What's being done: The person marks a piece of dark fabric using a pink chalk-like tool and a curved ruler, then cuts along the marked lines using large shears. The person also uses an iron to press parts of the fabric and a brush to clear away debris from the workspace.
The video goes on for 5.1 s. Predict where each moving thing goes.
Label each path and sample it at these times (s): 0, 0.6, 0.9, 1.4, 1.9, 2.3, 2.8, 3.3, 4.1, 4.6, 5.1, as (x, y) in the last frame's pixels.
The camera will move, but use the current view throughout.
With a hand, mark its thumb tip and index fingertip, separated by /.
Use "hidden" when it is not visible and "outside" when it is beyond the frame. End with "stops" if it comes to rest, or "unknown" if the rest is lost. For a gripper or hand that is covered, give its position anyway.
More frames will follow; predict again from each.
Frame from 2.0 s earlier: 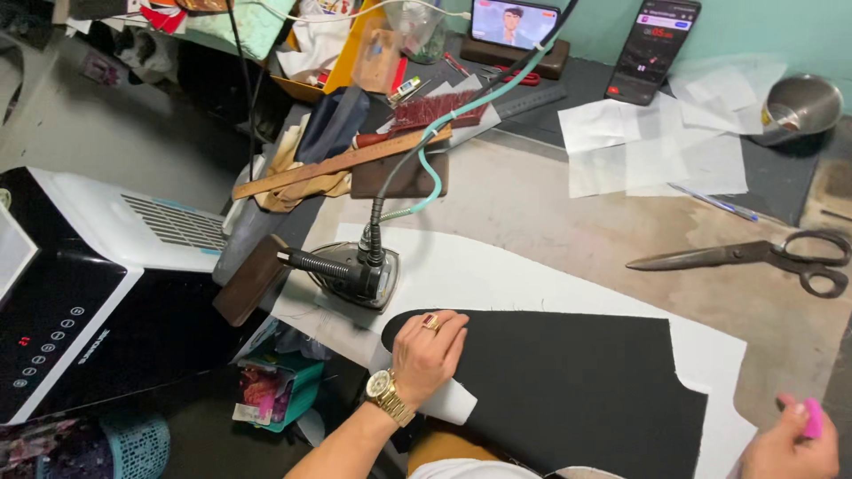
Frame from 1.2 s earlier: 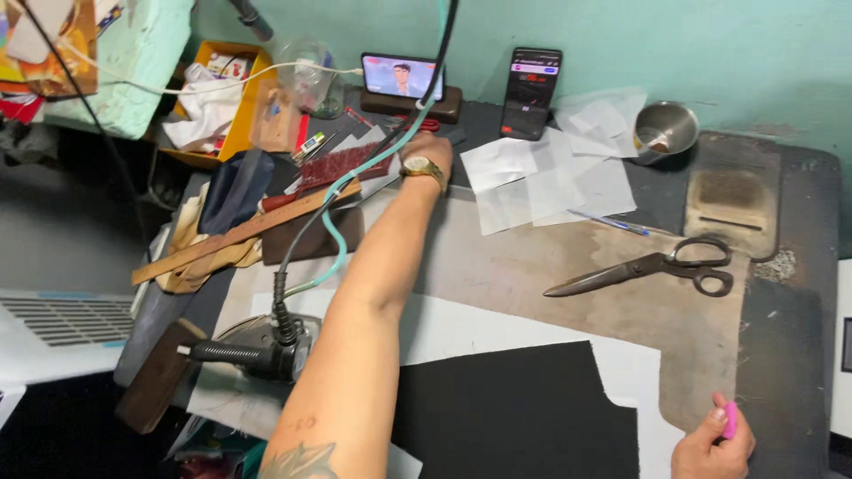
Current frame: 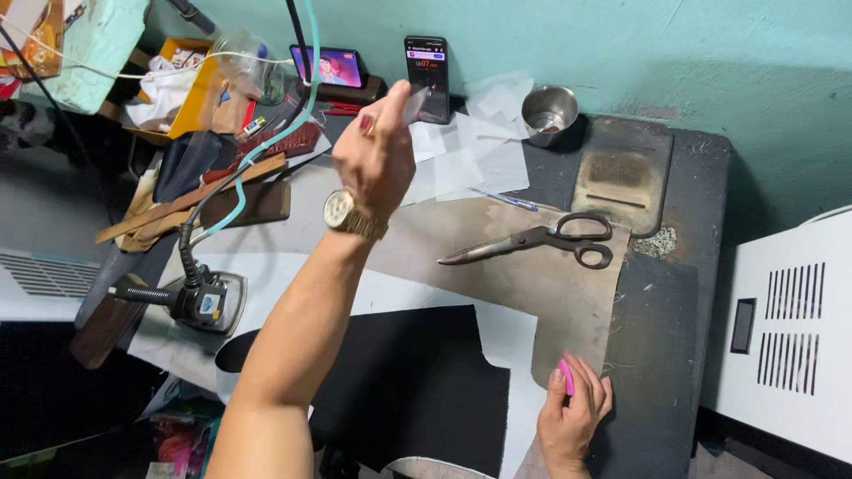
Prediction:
pink tailor's chalk: (567, 378) (523, 286) (578, 364) (540, 367) (530, 349) (527, 346) (523, 343) (523, 342) (485, 305) (481, 304) (599, 399)
clear plastic ruler: (410, 109) (446, 381) (450, 363) (466, 339) (465, 332) (464, 330) (465, 332) (465, 333) (466, 336) (464, 337) (441, 325)
left hand: (395, 122)/(392, 96) (440, 338)/(423, 309) (457, 397)/(453, 351) (485, 378)/(468, 326) (482, 369)/(471, 322) (481, 367)/(471, 322) (481, 368)/(471, 322) (481, 368)/(471, 322) (480, 367)/(471, 321) (479, 367)/(470, 320) (455, 347)/(441, 304)
right hand: (556, 372)/(558, 358) (516, 286)/(517, 278) (568, 363)/(565, 354) (538, 368)/(532, 363) (532, 350)/(531, 344) (530, 349)/(535, 340) (527, 348)/(536, 335) (526, 346)/(536, 333) (486, 309)/(489, 304) (483, 308)/(484, 304) (600, 402)/(614, 390)

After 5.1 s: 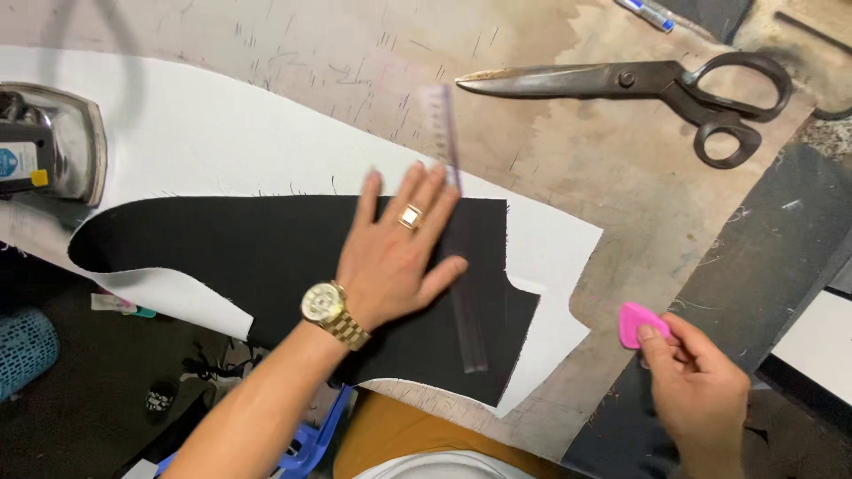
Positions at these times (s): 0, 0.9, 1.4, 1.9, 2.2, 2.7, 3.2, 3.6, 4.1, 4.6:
pink tailor's chalk: (640, 326) (664, 342) (669, 336) stops
clear plastic ruler: (455, 230) (420, 82) (420, 82) hidden hidden hidden hidden hidden hidden hidden
large metal shears: (643, 80) (675, 240) outside outside outside outside stops
left hand: (468, 258)/(454, 187) (444, 326)/(455, 306) (441, 333)/(457, 318) (481, 418)/(495, 409) (480, 414)/(487, 423) (487, 419)/(491, 423) stops
right hand: (643, 332)/(661, 316) (677, 321)/(691, 290) outside outside outside outside outside outside stops

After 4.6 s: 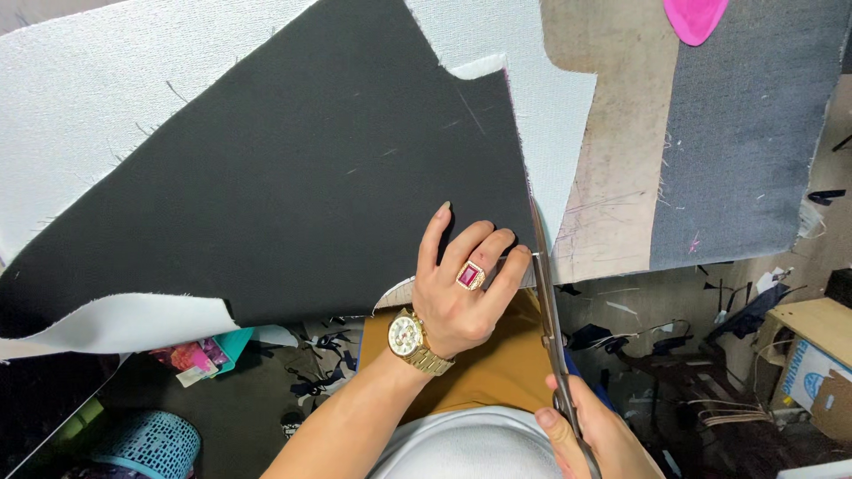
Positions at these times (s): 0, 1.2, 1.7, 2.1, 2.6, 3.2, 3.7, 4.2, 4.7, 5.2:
large metal shears: (554, 346) (555, 321) (556, 323) (558, 310) (557, 296) (558, 284) (559, 279) (557, 265) (559, 262) (553, 257)
right hand: (540, 410)/(542, 386) (539, 410)/(541, 363) (541, 407)/(541, 367) (556, 374)/(544, 352) (541, 386)/(541, 347) (541, 373)/(538, 330) (540, 366)/(541, 331) (539, 358)/(540, 315) (539, 350)/(543, 314) (535, 352)/(537, 320)

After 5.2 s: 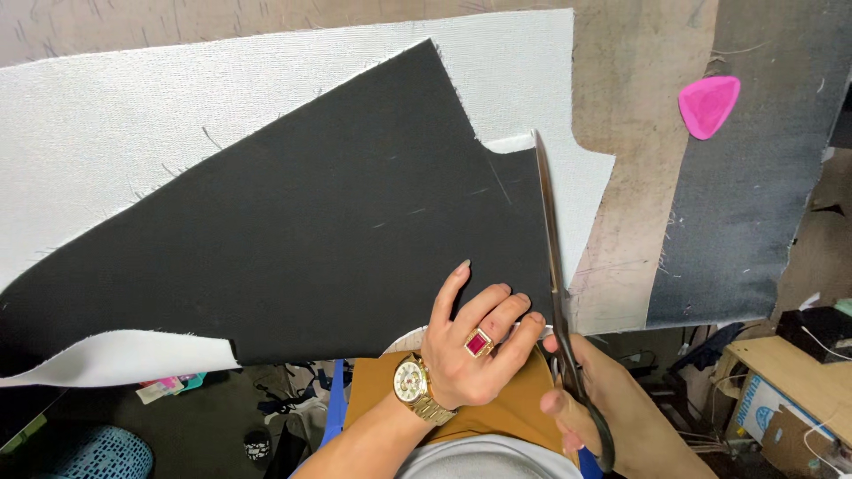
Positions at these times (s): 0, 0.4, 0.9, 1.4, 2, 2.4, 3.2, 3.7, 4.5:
large metal shears: (558, 306) (728, 329) (757, 221) (792, 99) (778, 91) (780, 94) (765, 107) (745, 137) (723, 189)
left hand: (524, 319)/(534, 319) (537, 296)/(537, 280) (577, 274)/(598, 260) (480, 247)/(480, 239) (481, 246)/(477, 236) (482, 244)/(478, 235) (481, 244)/(475, 237) (484, 238)/(477, 231) (490, 179)/(483, 161)
right hand: (541, 401)/(538, 364) (655, 415)/(649, 366) (808, 285)/(755, 242) outside/(829, 122) outside/(811, 118) outside/(824, 125) outside (850, 203)/(811, 182) outside/(770, 236)

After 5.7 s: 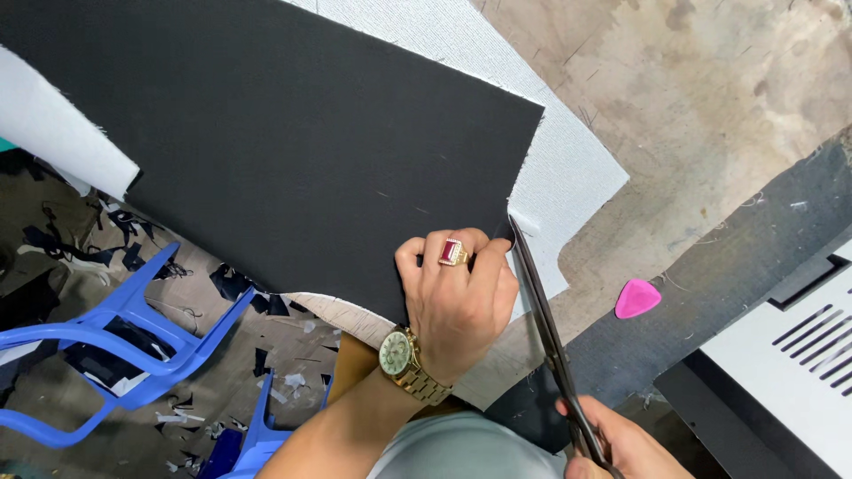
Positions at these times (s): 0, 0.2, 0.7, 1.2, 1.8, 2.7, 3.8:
large metal shears: (560, 370) (552, 366) (524, 370) (501, 367) (468, 364) (472, 332) (483, 313)
black fabric piece with white backing: (300, 153) (300, 152) (297, 151) (290, 148) (282, 153) (284, 159) (288, 164)
left hand: (486, 247)/(502, 244) (488, 248)/(504, 244) (491, 249)/(504, 249) (490, 251)/(502, 248) (481, 249)/(492, 251) (481, 254)/(490, 254) (478, 251)/(487, 258)
right hand: (561, 462)/(548, 415) (545, 455)/(538, 415) (518, 460)/(512, 419) (470, 450)/(477, 416) (441, 430)/(439, 406) (424, 405)/(428, 366) (425, 374)/(431, 368)

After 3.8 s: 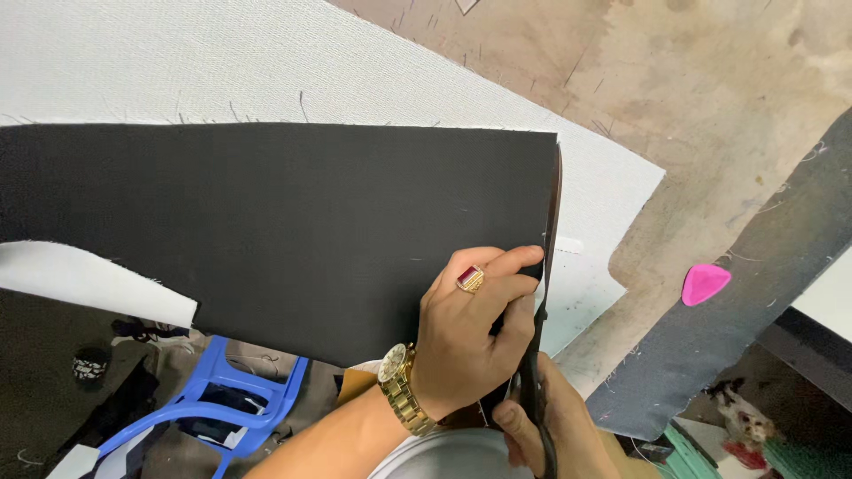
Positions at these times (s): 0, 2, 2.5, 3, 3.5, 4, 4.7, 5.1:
large metal shears: (538, 326) hidden hidden hidden (697, 413) (805, 187) (784, 153) (784, 153)
red hand brush: hidden hidden hidden hidden (423, 224) (539, 416) (370, 170) outside
black fabric piece with white backing: (313, 233) (326, 271) (298, 260) (298, 260) (298, 260) (298, 260) (298, 260) (316, 271)
left hand: (519, 290)/(530, 294) outside outside unknown

